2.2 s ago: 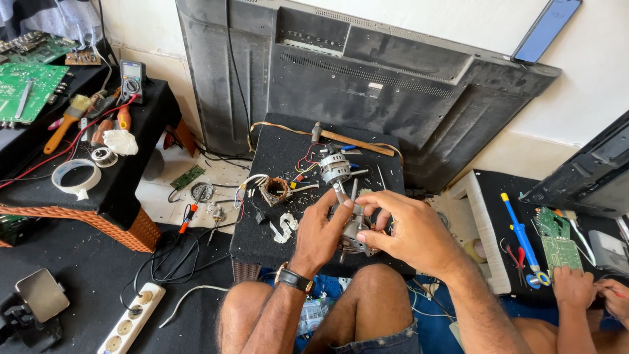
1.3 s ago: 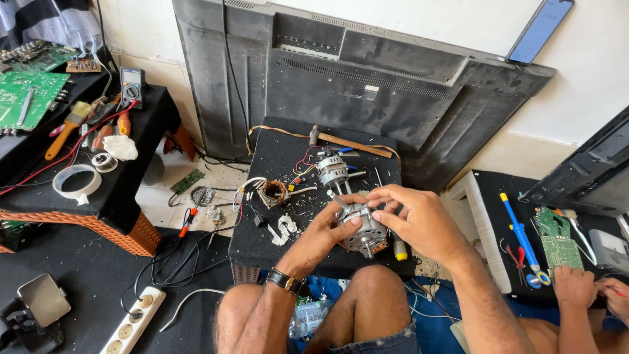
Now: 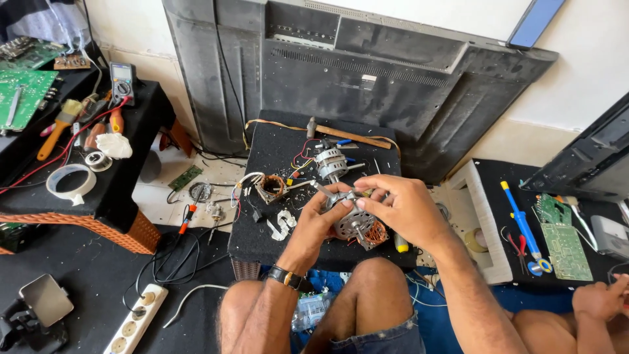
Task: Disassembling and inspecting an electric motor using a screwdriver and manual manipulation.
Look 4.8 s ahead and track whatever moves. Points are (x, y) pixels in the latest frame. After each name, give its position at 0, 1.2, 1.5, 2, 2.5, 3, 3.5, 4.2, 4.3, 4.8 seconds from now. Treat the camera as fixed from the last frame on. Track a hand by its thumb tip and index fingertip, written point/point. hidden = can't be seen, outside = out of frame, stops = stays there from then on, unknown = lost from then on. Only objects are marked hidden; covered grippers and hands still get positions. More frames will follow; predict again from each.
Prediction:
silver electric motor: (351, 216) (322, 191) (324, 191) (322, 190) (322, 190) (323, 189) (322, 188) (319, 188) (319, 188) (313, 187)
long screwdriver with yellow and black handle: (400, 237) (455, 227) (421, 233) (420, 236) (420, 236) (421, 235) (420, 239) (416, 245) (416, 245) (408, 246)
left hand: (351, 202)/(349, 190) (312, 182)/(307, 165) (315, 183)/(311, 169) (314, 183)/(309, 168) (316, 182)/(310, 168) (320, 184)/(313, 167) (325, 186)/(318, 168) (324, 187)/(316, 169) (325, 186)/(317, 170) (319, 185)/(311, 166)
right hand: (365, 203)/(356, 189) (535, 284)/(515, 263) (497, 284)/(483, 265) (483, 274)/(472, 258) (483, 271)/(472, 254) (489, 273)/(478, 254) (461, 284)/(467, 263) (455, 294)/(469, 268) (455, 292)/(465, 271) (447, 298)/(464, 270)

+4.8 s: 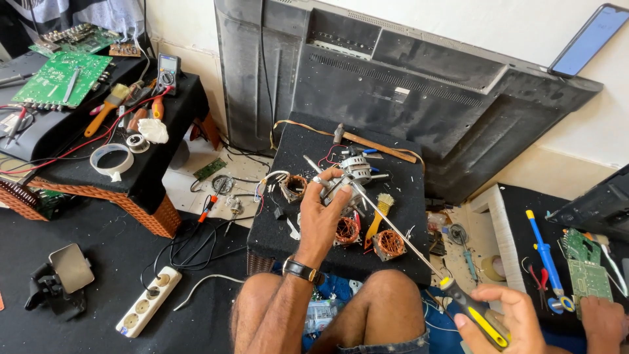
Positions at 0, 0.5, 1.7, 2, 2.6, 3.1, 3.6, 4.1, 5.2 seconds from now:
long screwdriver with yellow and black handle: (429, 265) (433, 259) (436, 260) (433, 260) (436, 261) (434, 262) (432, 259) (442, 253) (440, 256)
right hand: (465, 323)/(485, 296) (473, 317)/(504, 289) (491, 308)/(492, 295) (474, 312)/(510, 293) (501, 299)/(488, 301) (494, 303)/(493, 295) (472, 309)/(496, 293) (483, 309)/(528, 289) (490, 310)/(492, 283)

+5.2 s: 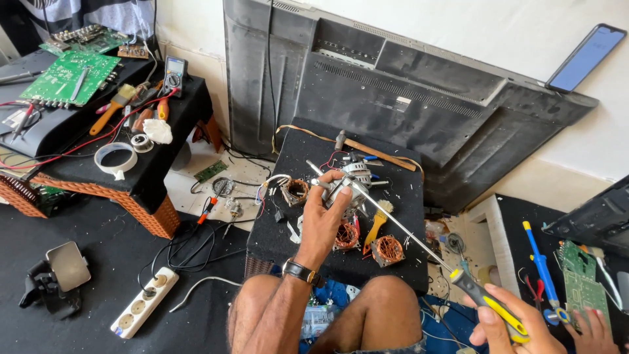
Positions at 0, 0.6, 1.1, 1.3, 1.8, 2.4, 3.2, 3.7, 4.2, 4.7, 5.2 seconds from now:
right hand: (488, 316)/(491, 289) (478, 320)/(523, 295) (483, 315)/(487, 284) (471, 320)/(480, 292) (470, 318)/(516, 294) (509, 299)/(498, 325) (478, 324)/(486, 302) (481, 314)/(479, 305) (490, 303)/(493, 301) (486, 305)/(491, 302) (477, 312)/(518, 296)

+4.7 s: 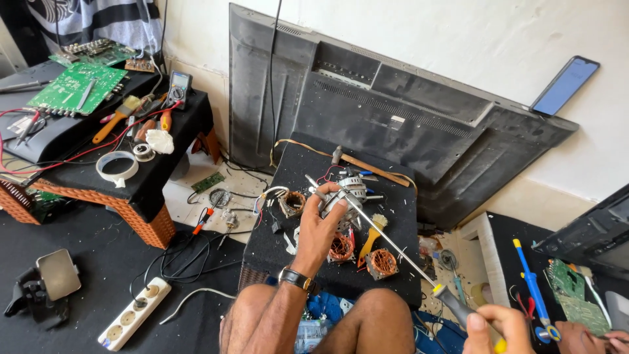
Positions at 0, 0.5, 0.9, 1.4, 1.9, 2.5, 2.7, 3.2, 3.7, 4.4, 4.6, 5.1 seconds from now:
right hand: (478, 317)/(482, 315) (469, 324)/(508, 308) (473, 314)/(480, 305) (472, 321)/(498, 311) (452, 321)/(484, 303) (449, 330)/(474, 309) (462, 324)/(481, 317) (453, 327)/(467, 305) (461, 315)/(460, 302) (457, 317)/(458, 307) (455, 314)/(451, 316) (443, 323)/(464, 305)

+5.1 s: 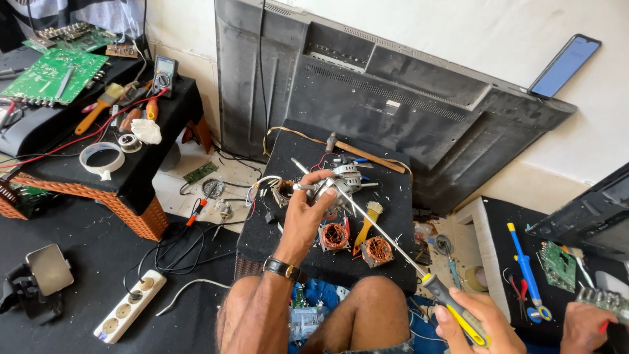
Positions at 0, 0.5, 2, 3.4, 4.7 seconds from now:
silver electric motor: (327, 194) (329, 196) (343, 199) (331, 206) (396, 217)
long screwdriver with yellow and black handle: (415, 265) (418, 267) (494, 273) (400, 242) (400, 242)
left hand: (333, 193)/(329, 174) (336, 196)/(332, 175) (337, 203)/(329, 169) (307, 188)/(347, 183) (370, 208)/(363, 185)
right hand: (439, 314)/(461, 297) (461, 307)/(459, 297) (531, 334)/(531, 320) (393, 259)/(406, 249) (402, 242)/(415, 211)

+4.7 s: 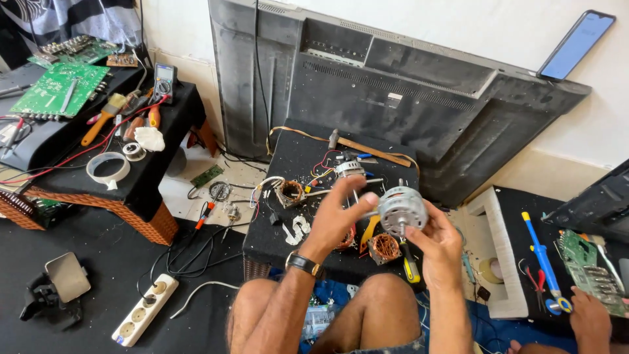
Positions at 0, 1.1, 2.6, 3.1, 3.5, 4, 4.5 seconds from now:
silver electric motor: (401, 209) (324, 184) (328, 186) (328, 186) (332, 189) (338, 189) (339, 185)
copper-wound stator: (384, 248) hidden (411, 229) (409, 187) stops
reddish copper-wound stator: (347, 239) (344, 232) (337, 223) stops
paintbrush with yellow handle: (370, 230) (370, 230) (370, 230) (370, 230) (377, 225) (383, 238) (387, 237)
left hand: (372, 202)/(364, 179) (312, 170)/(325, 175) (314, 172)/(330, 182) (316, 171)/(328, 179) (321, 174)/(329, 179) (330, 175)/(334, 176) (333, 173)/(334, 175)
right hand: (408, 234)/(419, 203) (339, 254)/(343, 218) (395, 235)/(412, 217) (398, 192)/(413, 176) (372, 217)/(388, 209) (381, 229)/(386, 223) (390, 197)/(393, 198)

